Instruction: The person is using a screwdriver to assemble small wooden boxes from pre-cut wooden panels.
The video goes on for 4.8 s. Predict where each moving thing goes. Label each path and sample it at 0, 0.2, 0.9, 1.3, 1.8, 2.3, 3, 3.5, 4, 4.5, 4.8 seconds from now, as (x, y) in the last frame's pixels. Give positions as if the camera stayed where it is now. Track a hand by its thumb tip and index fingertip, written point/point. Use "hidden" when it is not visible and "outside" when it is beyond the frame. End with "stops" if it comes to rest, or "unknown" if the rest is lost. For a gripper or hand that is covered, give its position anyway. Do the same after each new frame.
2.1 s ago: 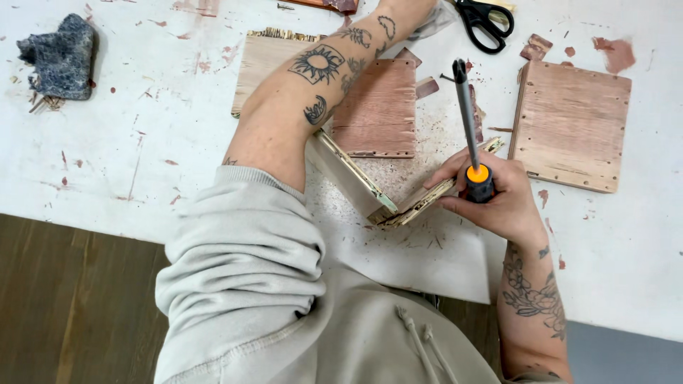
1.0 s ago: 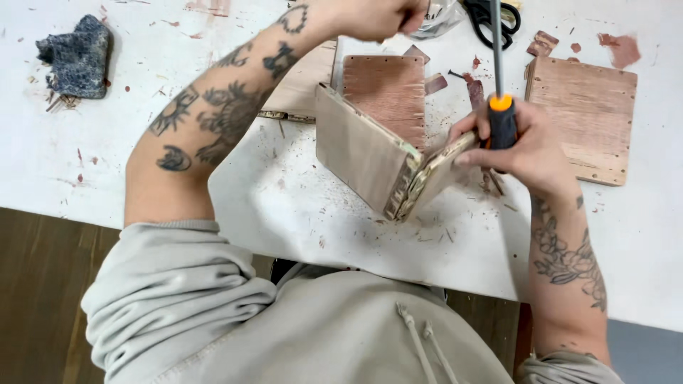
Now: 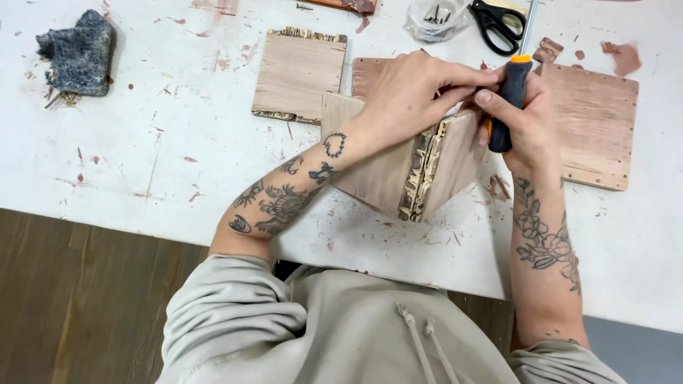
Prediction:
black and orange screwdriver: (520, 64) (520, 66) (502, 74) (505, 73) (523, 67) (539, 66) (542, 69) (545, 68) (556, 63) (545, 62) (543, 70)
two wooden panels joined in an L shape: (414, 165) (415, 166) (406, 182) (409, 182) (410, 178) (417, 184) (427, 183) (429, 187) (433, 185) (416, 167) (401, 163)
black screw: hidden hidden (446, 102) (449, 99) (464, 92) (474, 90) (480, 86) (479, 96) (493, 85) (492, 73) (474, 88)
left hand: (472, 83)/(499, 75) (461, 90)/(503, 76) (419, 138)/(427, 125) (432, 133)/(420, 142) (432, 148)/(432, 123) (456, 156)/(429, 148) (444, 160)/(433, 149) (450, 174)/(443, 156) (478, 170)/(460, 145) (468, 143)/(451, 125) (447, 152)/(428, 135)
right hand: (478, 92)/(485, 83) (480, 92)/(477, 89) (452, 111)/(464, 115) (456, 107)/(469, 109) (472, 101)/(484, 101) (481, 100)/(496, 98) (487, 97)/(500, 96) (487, 104)/(501, 103) (502, 97)/(516, 92) (500, 89)/(508, 88) (483, 99)/(498, 95)

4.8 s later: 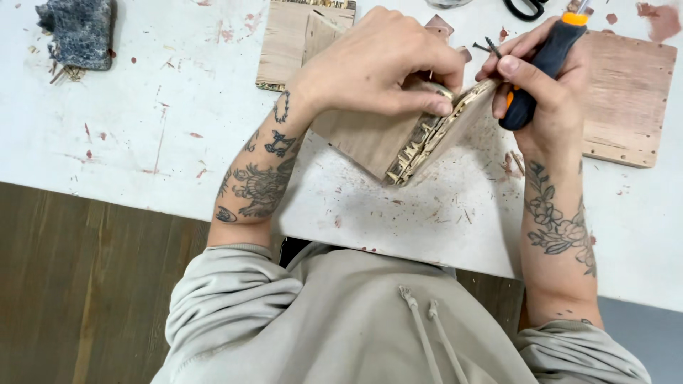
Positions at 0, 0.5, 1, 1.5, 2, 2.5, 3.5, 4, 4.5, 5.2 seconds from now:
black and orange screwdriver: (572, 23) (677, 12) (592, 21) (561, 8) outside (539, 56) (590, 9) outside (574, 1) (595, 5)
two wooden panels joined in an L shape: (411, 132) (456, 100) (432, 98) (416, 88) (396, 77) (395, 73) (395, 72) (402, 75) (405, 77) (399, 72)
black screw: (493, 48) (574, 21) (512, 38) (482, 31) (452, 9) (474, 61) hidden hidden hidden hidden
left hand: (461, 116)/(441, 99) (495, 100)/(481, 75) (448, 115)/(452, 85) (423, 101)/(430, 77) (394, 88)/(393, 70) (393, 89)/(447, 53) (400, 92)/(443, 58) (398, 92)/(445, 58) stops
right hand: (502, 60)/(519, 55) (576, 35)/(597, 39) (519, 47)/(532, 50) (490, 37)/(505, 40) (459, 16)/(472, 19) (476, 74)/(486, 70) outside outside outside outside

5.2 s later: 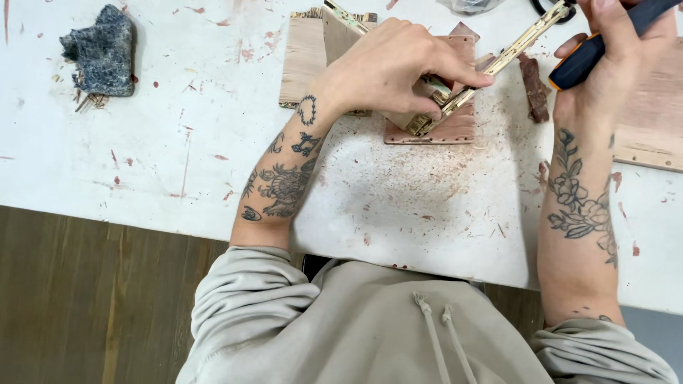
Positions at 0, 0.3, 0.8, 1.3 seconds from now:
black and orange screwdriver: (644, 15) (639, 17) (637, 20) (609, 34)
right hand: outside (590, 1)/outside (574, 9)/(592, 7) (543, 31)/(548, 36)

